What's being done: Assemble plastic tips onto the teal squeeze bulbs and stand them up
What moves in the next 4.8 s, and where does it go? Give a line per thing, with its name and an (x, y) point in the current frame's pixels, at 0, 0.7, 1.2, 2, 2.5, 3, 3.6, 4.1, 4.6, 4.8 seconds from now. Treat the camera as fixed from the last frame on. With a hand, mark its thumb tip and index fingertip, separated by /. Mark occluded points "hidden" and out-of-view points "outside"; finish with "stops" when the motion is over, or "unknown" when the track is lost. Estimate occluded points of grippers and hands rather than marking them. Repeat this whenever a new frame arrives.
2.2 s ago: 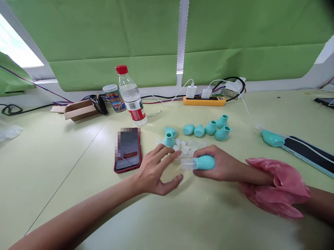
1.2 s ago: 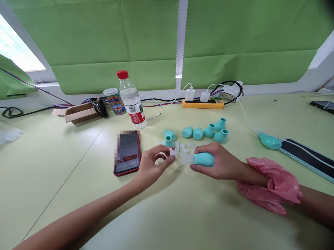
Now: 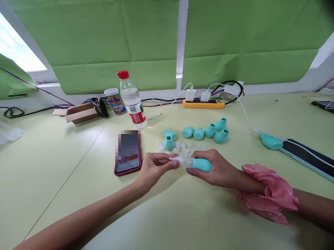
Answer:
teal squeeze bulb: (201, 165) (187, 122) (177, 128) stops
translucent pointed tip: (177, 160) (186, 103) (179, 116) stops
left hand: (180, 162)/(180, 156) (178, 172)/(180, 164) (173, 169)/(176, 163) (182, 180)/(186, 171) (184, 175)/(193, 168) (176, 177)/(171, 176) (170, 182)/(169, 187) (178, 173)/(183, 174) (175, 171)/(181, 176) (176, 168)/(178, 168)
right hand: (189, 169)/(191, 167) (182, 118)/(184, 115) (176, 125)/(179, 113) (189, 161)/(184, 152) (189, 163)/(183, 154) (186, 161)/(180, 154) (190, 157)/(186, 151) (191, 162)/(187, 152) (190, 160)/(184, 150) (194, 163)/(187, 155)

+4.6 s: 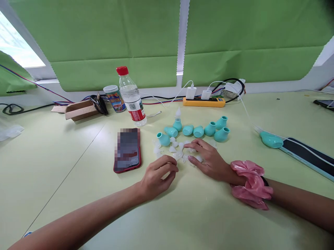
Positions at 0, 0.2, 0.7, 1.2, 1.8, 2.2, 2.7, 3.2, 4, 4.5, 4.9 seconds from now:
clear plastic tube connector: (195, 158) (194, 158) (185, 169) (185, 168) (184, 171) (185, 170) (186, 169) stops
left hand: (174, 169)/(179, 174) (175, 166)/(177, 166) (178, 170)/(181, 170) (177, 168)/(182, 166) (177, 165)/(180, 163) (179, 166)/(183, 165) (181, 169)/(185, 164) (179, 170)/(189, 162) stops
right hand: (189, 158)/(184, 148) (193, 161)/(186, 152) (186, 175)/(179, 166) (184, 174)/(178, 164) (184, 177)/(178, 168) (184, 177)/(179, 167) (184, 176)/(179, 167) stops

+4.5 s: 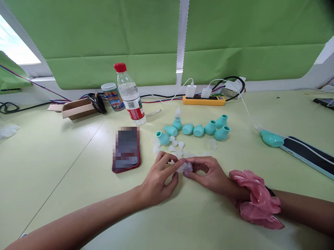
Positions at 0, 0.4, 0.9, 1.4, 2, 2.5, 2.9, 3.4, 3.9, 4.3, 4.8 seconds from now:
clear plastic tube connector: (187, 167) (187, 168) (187, 167) (181, 168) stops
left hand: (175, 173)/(191, 160) (176, 174)/(191, 161) (176, 174)/(191, 162) (182, 174)/(183, 161) (181, 173)/(182, 163) (182, 174)/(182, 164) (182, 177)/(182, 163) (185, 175)/(184, 163) (185, 174)/(183, 164) (185, 176)/(183, 165) (185, 177)/(183, 165)
right hand: (184, 173)/(179, 164) (184, 174)/(179, 164) (184, 174)/(180, 162) (184, 175)/(188, 165) (184, 174)/(185, 164) (184, 174)/(185, 165) (186, 176)/(185, 168) (189, 171)/(186, 172) stops

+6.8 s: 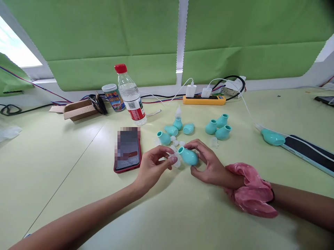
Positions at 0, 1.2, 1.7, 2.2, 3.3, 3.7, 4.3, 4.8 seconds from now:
teal squeeze bulb: (189, 156) (196, 166) (197, 171) (197, 182) (199, 173) (199, 172) (198, 173) (200, 176)
clear plastic tube connector: (174, 158) (179, 162) (181, 169) (184, 182) (186, 164) (186, 164) (186, 164) (188, 168)
translucent pointed tip: hidden hidden hidden hidden hidden (177, 157) (178, 160) (180, 163)
left hand: (178, 158)/(174, 155) (184, 167)/(181, 160) (186, 175)/(189, 171) (171, 154)/(177, 150) (171, 161)/(171, 161) (177, 156)/(177, 156) (178, 158)/(176, 158) (180, 164)/(180, 166)
right hand: (194, 169)/(184, 152) (191, 167)/(185, 162) (192, 184)/(186, 177) (183, 195)/(186, 190) (186, 170)/(187, 172) (185, 169)/(186, 171) (185, 169)/(185, 173) (185, 172)/(185, 176)

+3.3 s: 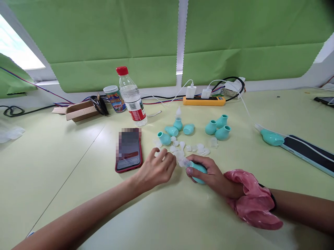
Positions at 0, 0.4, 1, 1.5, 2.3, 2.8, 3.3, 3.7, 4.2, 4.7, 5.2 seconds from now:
teal squeeze bulb: (198, 172) (198, 171) (198, 172) (200, 175) (201, 139) (197, 135) stops
clear plastic tube connector: (185, 163) (186, 163) (186, 163) (188, 167) (201, 131) (199, 126) stops
translucent pointed tip: hidden (177, 157) (178, 159) (180, 163) (200, 126) (201, 120) stops
clear plastic tube connector: hidden hidden hidden hidden (178, 156) (178, 156) (181, 156) (184, 156) (183, 158) (182, 161) (183, 165)
left hand: (171, 161)/(171, 161) (176, 156)/(177, 156) (178, 157)/(176, 158) (179, 164)/(180, 166) (171, 162)/(170, 159) (169, 162)/(171, 162) (174, 163)/(176, 161) (173, 161)/(177, 160) (173, 162)/(177, 161) (174, 162)/(177, 159) (178, 167)/(180, 164)
right hand: (186, 169)/(186, 171) (185, 168)/(185, 171) (185, 168)/(185, 172) (185, 172)/(184, 175) (198, 136)/(200, 134) (200, 130)/(203, 118) (184, 167)/(176, 153) (186, 162)/(182, 155) (185, 162)/(185, 157) (189, 164)/(182, 167) (185, 169)/(181, 166)

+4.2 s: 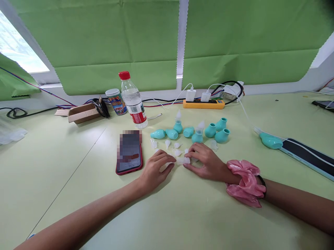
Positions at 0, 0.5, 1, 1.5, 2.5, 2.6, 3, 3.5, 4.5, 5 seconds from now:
clear plastic tube connector: (183, 160) (182, 164) (183, 167) (183, 168) (179, 166) (177, 164) (177, 165) (177, 166) (176, 161) (176, 162)
left hand: (173, 164)/(177, 163) (174, 165)/(178, 161) (178, 169)/(180, 166) (178, 170)/(181, 169) (179, 169)/(179, 165) (180, 171)/(180, 160) (180, 173)/(180, 164) (182, 174)/(182, 165) (178, 167)/(178, 159) (177, 167)/(177, 157)
right hand: (185, 165)/(185, 159) (188, 166)/(182, 169) (185, 171)/(181, 168) (185, 174)/(183, 167) (187, 171)/(187, 174) (189, 172)/(188, 176) (187, 171)/(184, 169) (186, 171)/(183, 168) (192, 164)/(186, 160) (188, 159)/(182, 152)

